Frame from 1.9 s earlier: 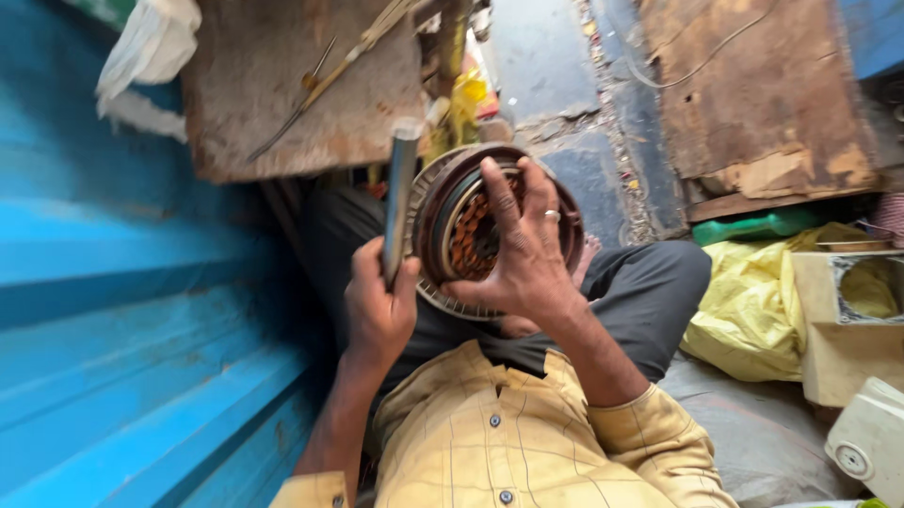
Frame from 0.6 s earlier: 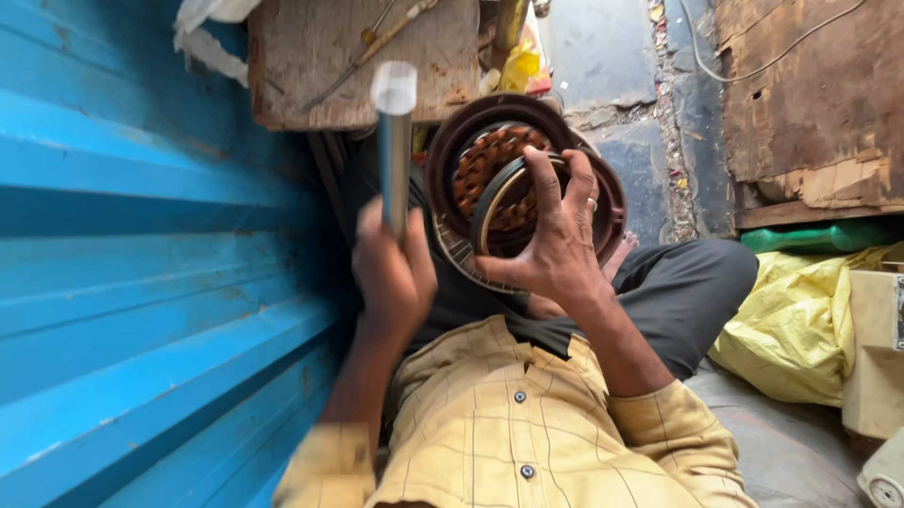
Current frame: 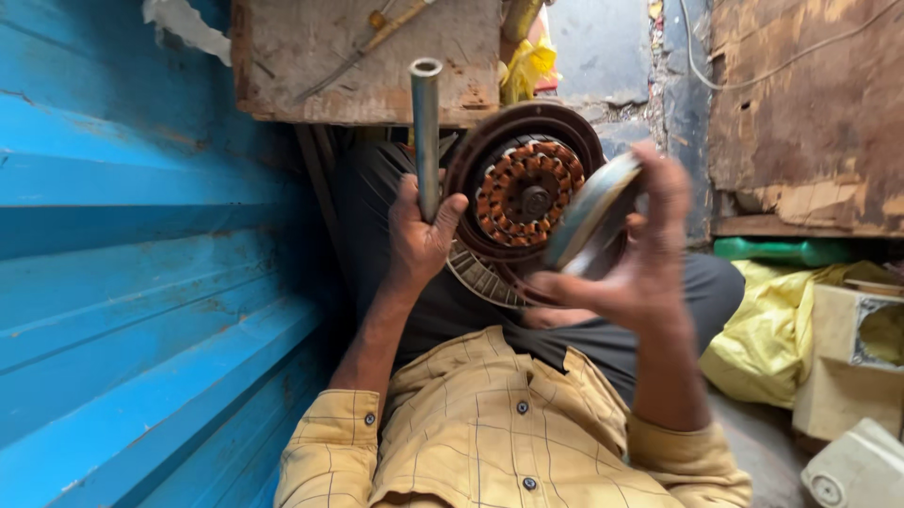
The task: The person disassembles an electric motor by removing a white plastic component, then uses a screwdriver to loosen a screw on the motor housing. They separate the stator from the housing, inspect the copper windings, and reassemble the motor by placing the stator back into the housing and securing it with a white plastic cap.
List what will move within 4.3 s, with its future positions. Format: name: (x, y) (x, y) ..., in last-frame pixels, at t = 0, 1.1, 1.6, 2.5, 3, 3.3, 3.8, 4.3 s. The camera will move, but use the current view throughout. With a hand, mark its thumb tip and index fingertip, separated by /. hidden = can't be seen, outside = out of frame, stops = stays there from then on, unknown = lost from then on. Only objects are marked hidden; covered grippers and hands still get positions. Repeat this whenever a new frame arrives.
steel pipe: (427, 148) (392, 174) (396, 172) (389, 184) (396, 170) (399, 167) (485, 195) (497, 189)
metal rotor ring: (599, 219) (752, 189) hidden hidden hidden hidden hidden hidden
motor housing with copper stator: (525, 183) (515, 183) (516, 183) (506, 187) (514, 183) (546, 220) (579, 266) (593, 266)
left hand: (464, 201)/(443, 184) (446, 224)/(425, 213) (448, 223)/(426, 212) (438, 221)/(436, 200) (435, 203)/(433, 199) (442, 211)/(443, 212) (504, 227)/(502, 238) (513, 229)/(512, 236)
right hand: (538, 288)/(638, 145) (819, 223)/(800, 106) unknown

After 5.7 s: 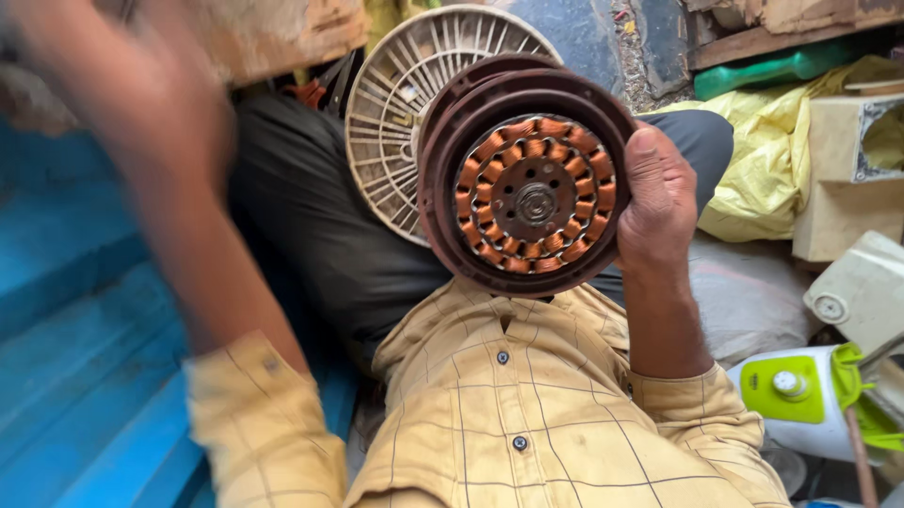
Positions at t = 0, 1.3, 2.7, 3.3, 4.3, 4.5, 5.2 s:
motor housing with copper stator: (531, 188) (535, 188) (542, 180) (539, 180) (528, 188) (550, 194) (577, 145)
left hand: (230, 15)/outside (481, 226)/(486, 171) (465, 214)/(475, 156) (425, 179)/(449, 134) (493, 234)/(469, 169) (520, 227)/(501, 173) (563, 195)/(546, 151)
right hand: (648, 134)/(605, 111) (650, 137)/(607, 112) (657, 132)/(617, 111) (658, 133)/(616, 120) (598, 144)/(585, 119) (576, 203)/(619, 123) (508, 210)/(620, 134)

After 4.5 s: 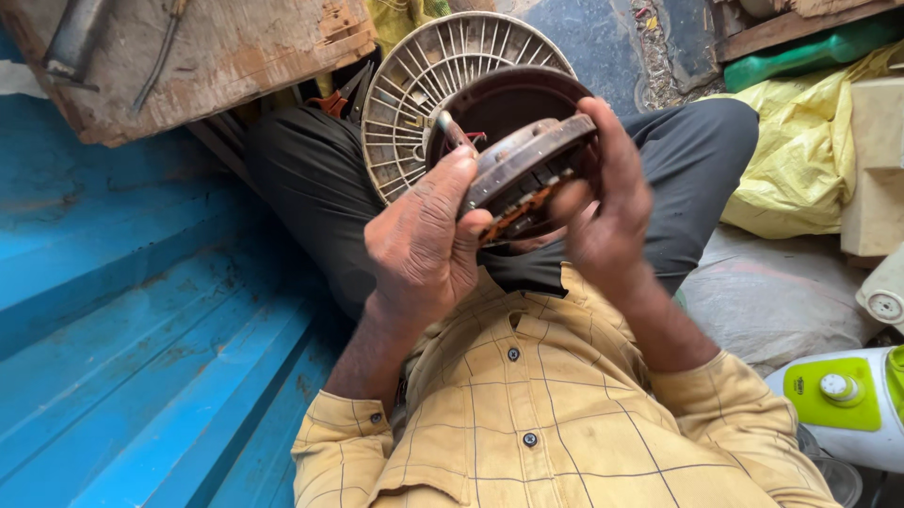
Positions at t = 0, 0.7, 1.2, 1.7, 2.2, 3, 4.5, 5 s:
motor housing with copper stator: (523, 176) (544, 125) (529, 128) (547, 118) (565, 105) (571, 94) (552, 102) (558, 96)
left hand: (488, 208)/(465, 155) (526, 173)/(503, 130) (491, 192)/(483, 147) (517, 178)/(506, 130) (529, 172)/(537, 115) (535, 170)/(539, 111) (517, 182)/(531, 113) (520, 176)/(536, 106)
right hand: (553, 186)/(597, 104) (491, 198)/(588, 112) (487, 198)/(524, 165) (582, 216)/(509, 260) (584, 226)/(574, 194) (531, 236)/(605, 105) (555, 174)/(547, 122) (572, 167)/(522, 162)

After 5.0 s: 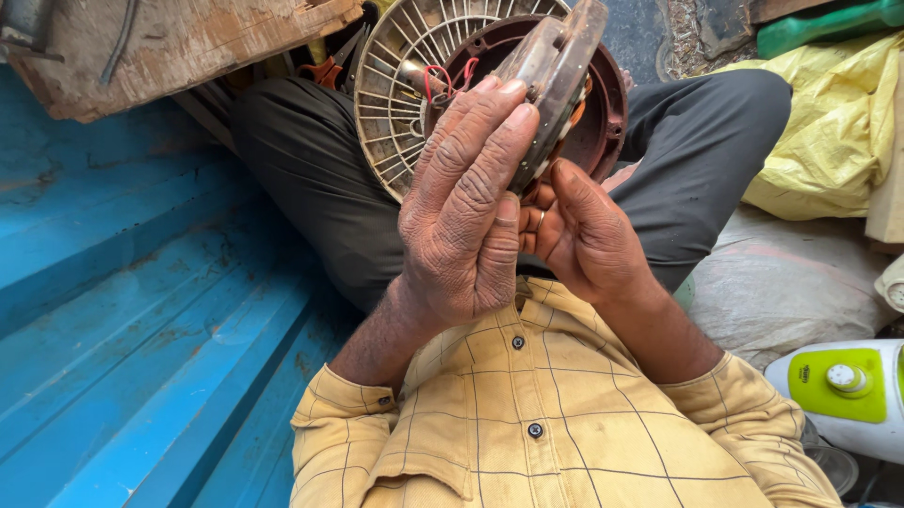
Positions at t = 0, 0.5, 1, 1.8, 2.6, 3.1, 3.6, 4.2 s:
motor housing with copper stator: (552, 92) (555, 94) (553, 94) (558, 89) (562, 88) (558, 89) (507, 101) (527, 88)
left hand: (501, 191)/(520, 114) (505, 188)/(525, 112) (501, 182)/(520, 109) (506, 179)/(521, 103) (509, 176)/(525, 104) (508, 173)/(524, 99) (440, 145)/(439, 60) (476, 136)/(473, 59)
right hand: (570, 165)/(516, 157) (557, 210)/(508, 207) (609, 225)/(525, 219) (602, 126)/(601, 80) (551, 244)/(520, 211) (510, 207)/(602, 54) (534, 149)/(578, 51) (553, 67)/(571, 43)

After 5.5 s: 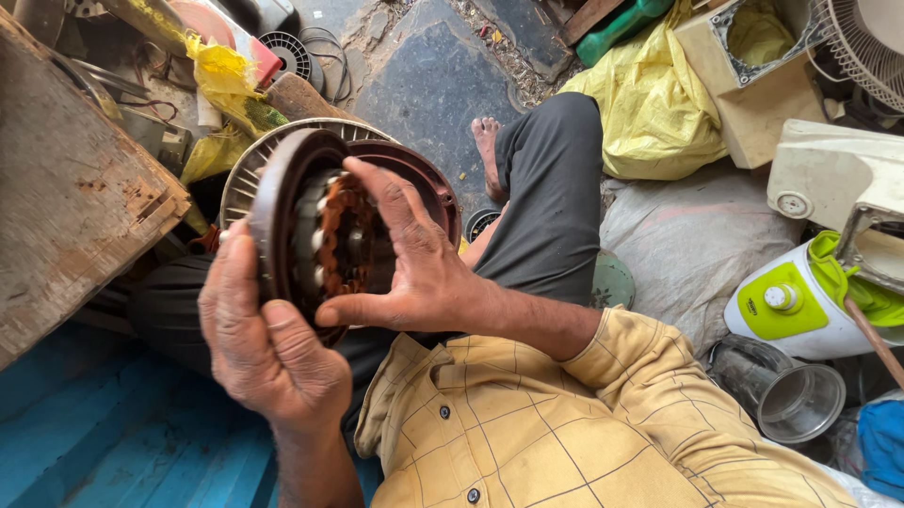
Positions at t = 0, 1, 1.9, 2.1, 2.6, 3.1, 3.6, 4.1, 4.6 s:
motor housing with copper stator: (314, 233) (358, 196) (427, 194) (431, 186) (418, 187) (442, 182) (437, 181) (411, 200) (383, 233)
left hand: (270, 296)/(239, 240) (357, 269)/(327, 219) outside unknown
right hand: (329, 331)/(350, 168) (385, 276)/(391, 144) (491, 197)/(438, 186) (495, 191)/(440, 174) (450, 238)/(428, 157) (487, 171)/(448, 140) (481, 140)/(434, 127) (445, 283)/(443, 138) (411, 303)/(398, 163)

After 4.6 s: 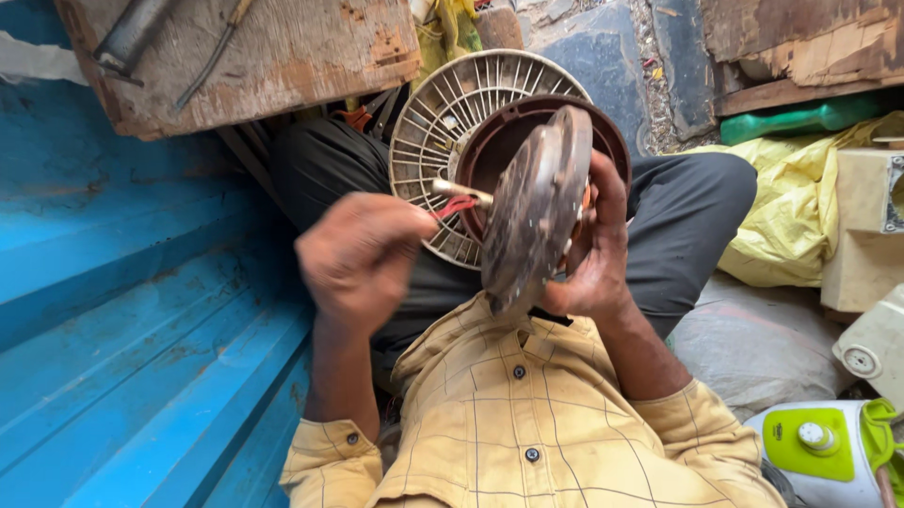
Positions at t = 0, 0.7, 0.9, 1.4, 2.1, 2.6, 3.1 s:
motor housing with copper stator: (540, 212) (512, 194) (526, 189) (595, 212) (814, 256) (770, 175) (745, 170)
left hand: (417, 227)/(416, 222) (506, 280)/(472, 238) (526, 297)/(499, 249) (191, 28)/outside (350, 117)/(332, 83) (712, 267)/(763, 203) (664, 220)/(682, 172)
right hand: (532, 289)/(589, 154) (485, 285)/(557, 153) (512, 282)/(576, 147) (660, 237)/(618, 176) outside (854, 192)/(823, 137) (805, 175)/(770, 138)

